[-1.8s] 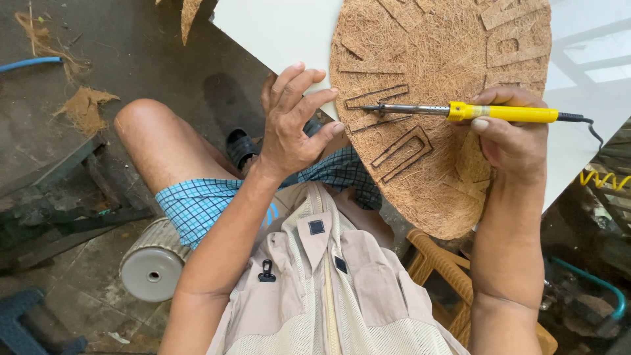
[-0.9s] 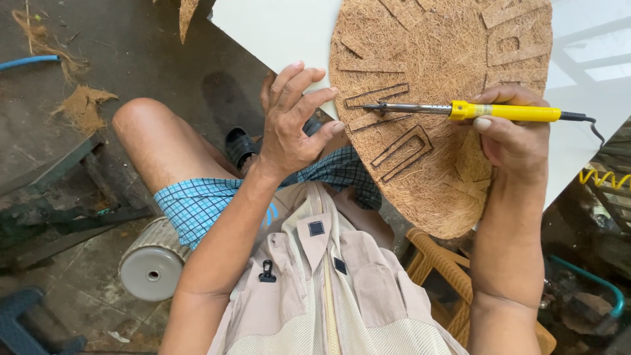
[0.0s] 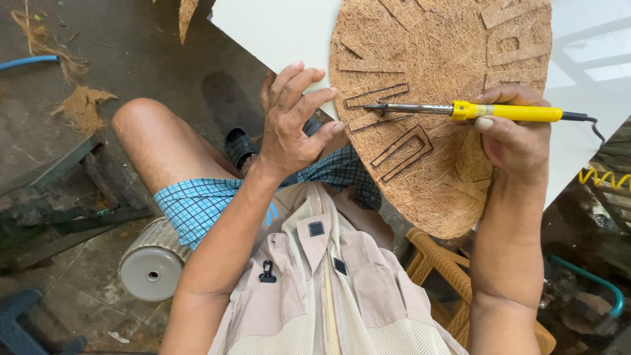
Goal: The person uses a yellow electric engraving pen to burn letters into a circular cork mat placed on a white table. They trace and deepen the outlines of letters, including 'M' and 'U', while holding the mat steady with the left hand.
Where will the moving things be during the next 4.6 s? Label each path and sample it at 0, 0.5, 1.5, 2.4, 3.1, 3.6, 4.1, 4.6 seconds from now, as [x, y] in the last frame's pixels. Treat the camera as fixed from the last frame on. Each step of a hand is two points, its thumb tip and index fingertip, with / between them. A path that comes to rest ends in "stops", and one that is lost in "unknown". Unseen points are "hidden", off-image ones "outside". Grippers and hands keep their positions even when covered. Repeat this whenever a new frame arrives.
yellow electric engraving pen: [463, 110] [463, 110] [465, 111] [471, 112] [472, 117] stops
right hand: [479, 123]/[482, 100] [480, 121]/[479, 99] [482, 121]/[483, 98] [487, 122]/[489, 101] [487, 127]/[493, 108] [491, 123]/[495, 105] stops

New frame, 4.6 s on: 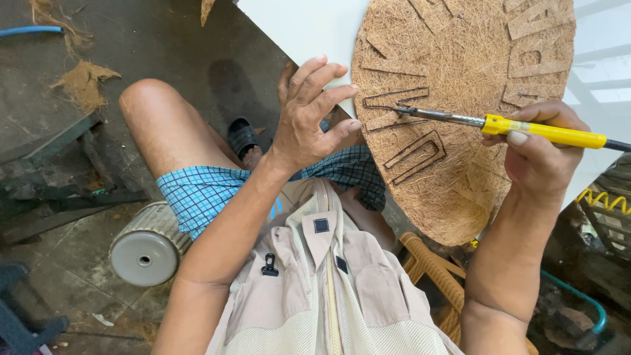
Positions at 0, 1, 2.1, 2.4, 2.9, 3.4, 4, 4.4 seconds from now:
yellow electric engraving pen: [495, 124] [483, 96] [472, 99] stops
right hand: [513, 136]/[517, 120] [510, 102]/[502, 80] [494, 104]/[491, 83] stops

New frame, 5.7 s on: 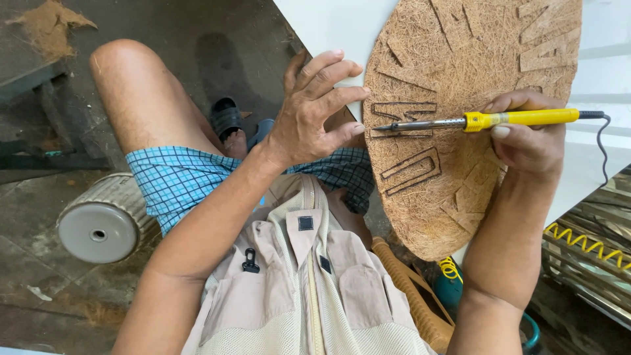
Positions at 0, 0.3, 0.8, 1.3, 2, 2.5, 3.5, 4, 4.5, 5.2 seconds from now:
yellow electric engraving pen: [475, 121] [477, 122] [480, 121] [481, 122] [520, 118] [496, 124] [484, 122] [495, 122] [487, 121] [484, 121]
left hand: [365, 123]/[367, 93] [364, 123]/[366, 94] [365, 124]/[367, 94] [366, 125]/[366, 93] [190, 92]/[171, 77] [322, 89]/[320, 74] [375, 90]/[384, 65] stops
right hand: [496, 130]/[495, 108] [499, 131]/[497, 109] [501, 130]/[500, 108] [503, 130]/[503, 108] [543, 126]/[538, 103] [520, 132]/[516, 111] [507, 131]/[503, 108] [519, 130]/[513, 108] [508, 129]/[504, 108] [506, 131]/[501, 108]

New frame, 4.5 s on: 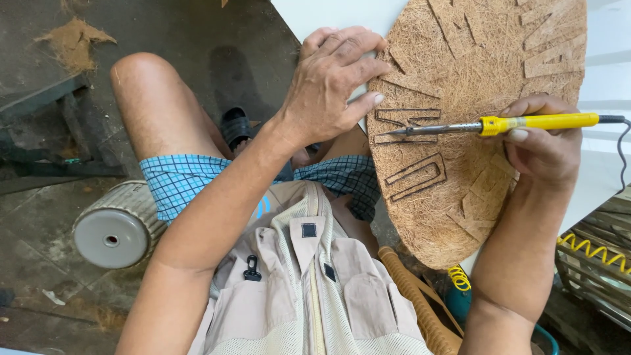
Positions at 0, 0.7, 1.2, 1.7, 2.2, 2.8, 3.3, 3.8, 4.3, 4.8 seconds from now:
yellow electric engraving pen: [492, 126] [488, 126] [490, 125] [496, 124] [490, 125] [494, 124] [496, 125] [523, 123] [505, 123] [503, 123]
right hand: [513, 134]/[509, 114] [511, 136]/[506, 113] [511, 135]/[507, 112] [518, 132]/[514, 109] [512, 133]/[506, 112] [516, 133]/[511, 112] [520, 133]/[515, 112] [546, 133]/[541, 110] [528, 131]/[526, 108] [528, 131]/[523, 110]

